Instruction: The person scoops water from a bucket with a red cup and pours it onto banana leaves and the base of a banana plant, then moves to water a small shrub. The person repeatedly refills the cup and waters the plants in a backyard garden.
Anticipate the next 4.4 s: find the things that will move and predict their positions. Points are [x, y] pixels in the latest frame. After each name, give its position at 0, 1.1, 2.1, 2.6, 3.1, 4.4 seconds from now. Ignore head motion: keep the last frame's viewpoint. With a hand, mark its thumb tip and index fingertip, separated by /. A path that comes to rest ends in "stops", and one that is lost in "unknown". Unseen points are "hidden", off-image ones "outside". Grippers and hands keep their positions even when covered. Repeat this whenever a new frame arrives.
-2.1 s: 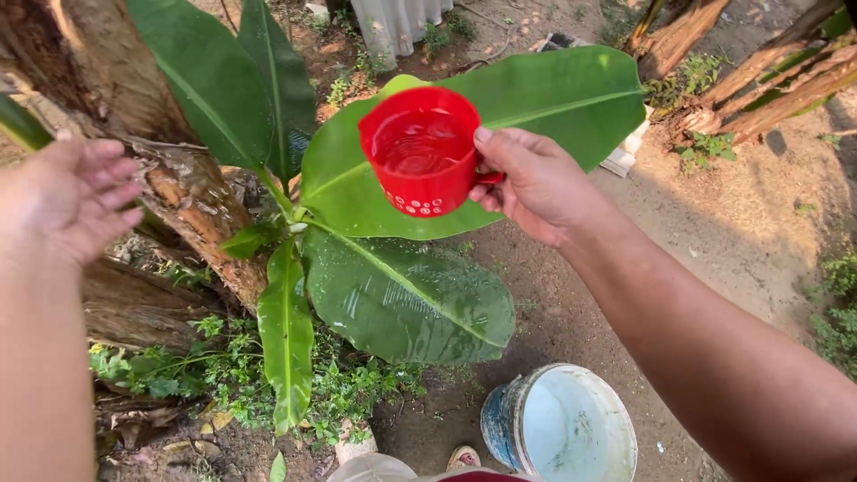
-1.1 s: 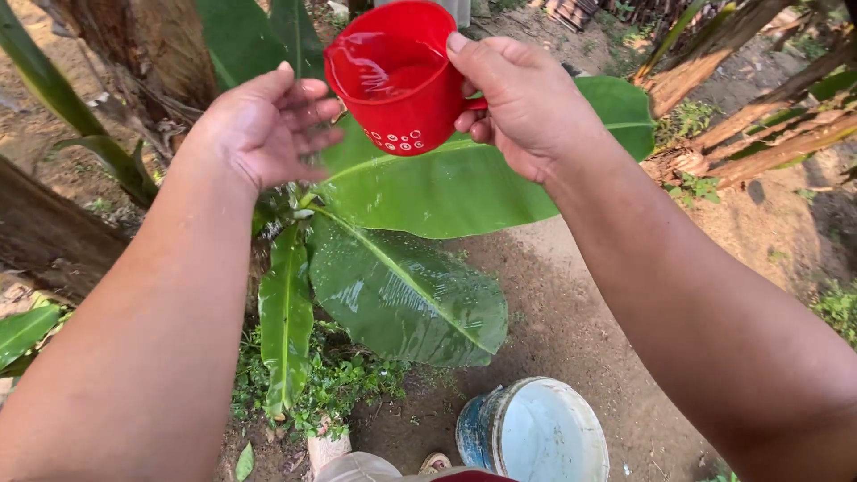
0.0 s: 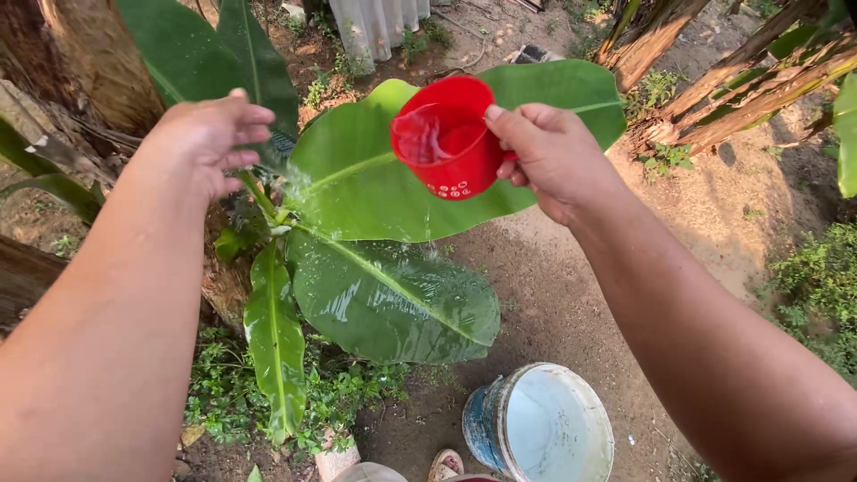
red plastic cup: [449, 137] [498, 177] [539, 172] [475, 202] [478, 129] [494, 178]
left hand: [244, 95]/[270, 120] [253, 68]/[276, 91] [385, 92]/[380, 115] [313, 190]/[336, 194] [329, 123]/[351, 139] [338, 162]/[334, 179]
right hand: [485, 112]/[499, 139] [540, 163]/[550, 189] [596, 158]/[593, 182] [514, 189]/[532, 213] [527, 107]/[539, 141] [545, 164]/[552, 194]

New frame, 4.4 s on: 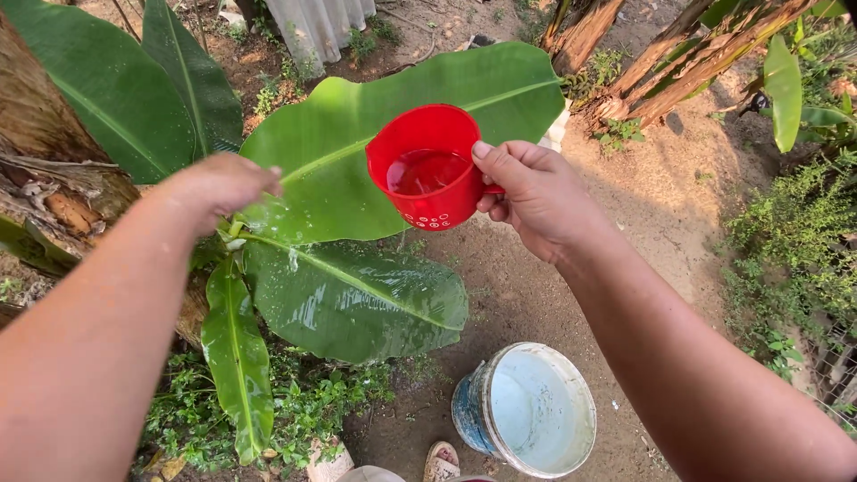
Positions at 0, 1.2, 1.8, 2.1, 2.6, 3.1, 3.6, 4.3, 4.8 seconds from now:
red plastic cup: [427, 166] [449, 161] [410, 171] [488, 164] [484, 180] [372, 99] [410, 139] [276, 60] [282, 86]
left hand: [275, 169]/[274, 187] [233, 94]/[227, 95] [339, 231]/[351, 232] [381, 153]/[401, 170] [308, 129]/[331, 145] [299, 157]/[313, 162] [160, 97]/[184, 110] [154, 79]/[168, 98] [175, 191]/[197, 187]
right hand: [473, 147]/[485, 175] [490, 142]/[504, 171] [439, 166]/[457, 184] [522, 156]/[534, 186] [508, 183]/[522, 203] [409, 94]/[434, 120] [439, 133]/[462, 158] [311, 24]/[318, 42] [302, 132]/[331, 120]

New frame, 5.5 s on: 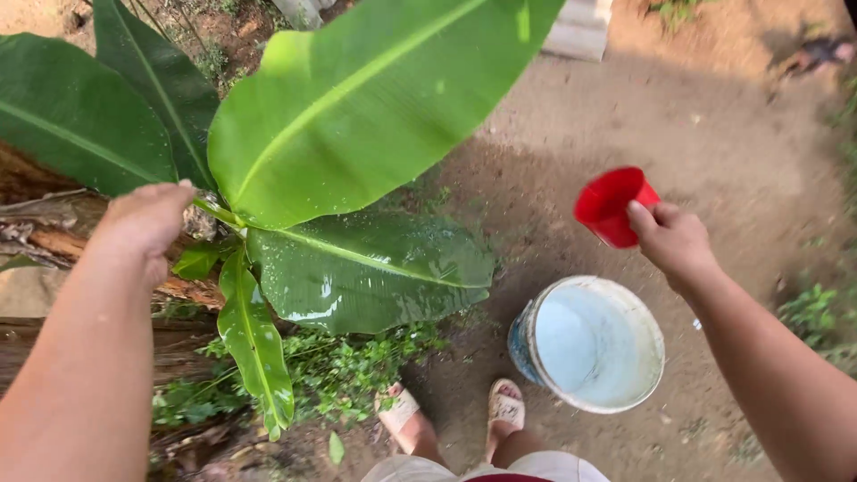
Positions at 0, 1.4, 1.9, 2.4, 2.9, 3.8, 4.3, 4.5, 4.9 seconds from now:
red plastic cup: [616, 206] [604, 318] [576, 231] outside outside outside outside outside outside
left hand: [195, 191]/[177, 195] [361, 320]/[339, 325] outside outside outside outside outside outside outside
right hand: [631, 209]/[632, 230] [633, 341]/[627, 339] [638, 235]/[645, 257] [53, 412]/[62, 440] unknown

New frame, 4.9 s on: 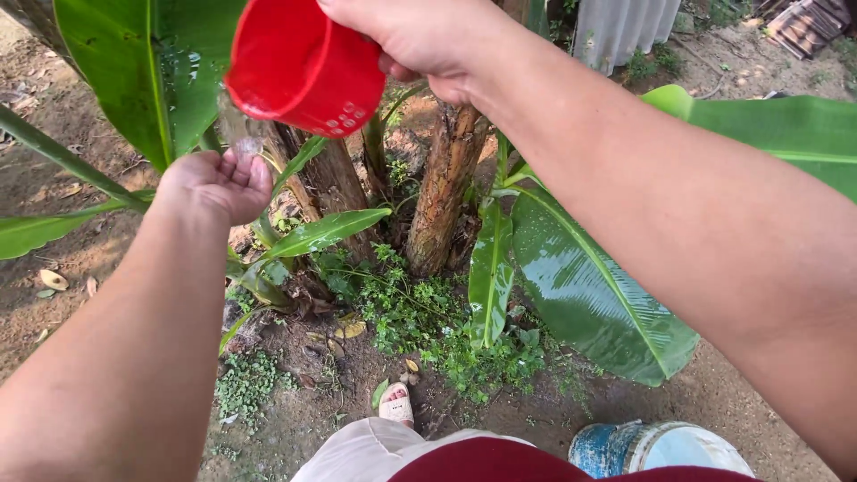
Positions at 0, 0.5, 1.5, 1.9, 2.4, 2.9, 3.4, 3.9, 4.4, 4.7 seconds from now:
red plastic cup: [305, 63] [377, 36] [309, 34] [406, 51] [265, 36] [386, 34] [340, 69] [323, 39] [372, 68] [294, 58]
left hand: [218, 159]/[235, 141] [214, 8]/[219, 15] [169, 38]/[199, 41] outside/[163, 12] [242, 156]/[234, 154] outside [215, 147]/[232, 143] [183, 84]/[205, 83] [108, 24]/[149, 43] [200, 157]/[217, 149]
right hand: [337, 5]/[330, 42] outside/[435, 9] outside/[355, 10] outside/[452, 33] outside/[316, 8] outside/[429, 16] [353, 27]/[369, 59] outside/[346, 20] [394, 26]/[409, 55] [289, 22]/[327, 47]

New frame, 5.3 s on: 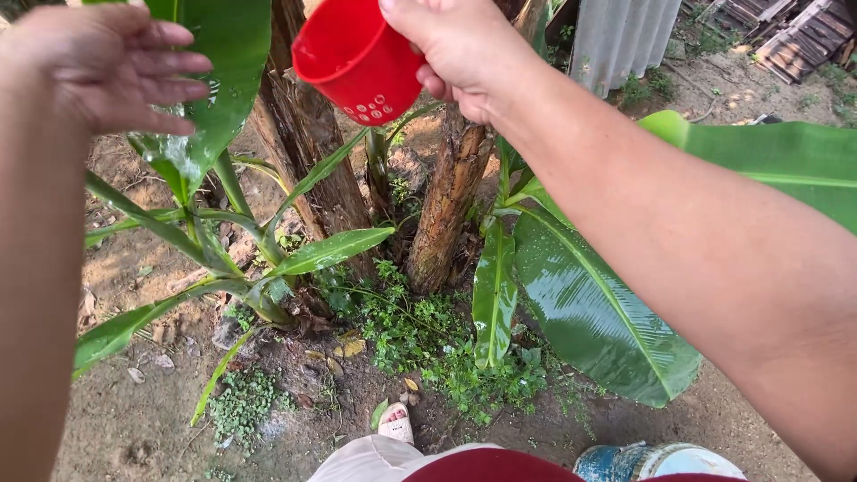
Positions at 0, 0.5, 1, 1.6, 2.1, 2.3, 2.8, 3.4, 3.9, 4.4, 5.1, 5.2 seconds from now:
red plastic cup: [359, 58] [354, 79] [301, 51] [364, 59] [151, 45] [240, 51] [411, 62] outside outside outside [840, 478] [843, 463]
left hand: [151, 17]/[183, 39] [180, 109]/[216, 114] [230, 118]/[245, 115] [128, 21]/[177, 44] [201, 169]/[230, 160] [170, 91]/[195, 71] [261, 103]/[253, 107] [493, 240]/[491, 259] [673, 378]/[645, 372] [620, 422]/[593, 417] outside/[782, 445] outside/[781, 437]
right hand: [393, 17]/[379, 39] [362, 43]/[371, 69] [288, 11]/[294, 18] [374, 26]/[383, 41] [184, 63]/[240, 56] unknown

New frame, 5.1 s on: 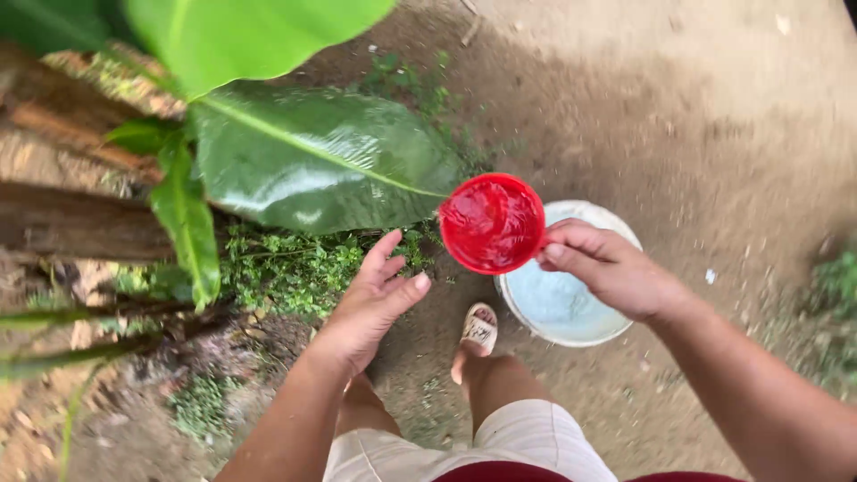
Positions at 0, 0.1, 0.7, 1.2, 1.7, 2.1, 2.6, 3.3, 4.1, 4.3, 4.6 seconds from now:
red plastic cup: [491, 224] [425, 228] outside outside outside outside outside outside outside outside outside
left hand: [435, 272]/[400, 236] [383, 298]/[343, 247] outside outside outside outside outside outside outside outside outside
right hand: [545, 251]/[536, 259] [489, 255]/[480, 266] outside [20, 439]/[27, 480] outside outside outside outside unknown

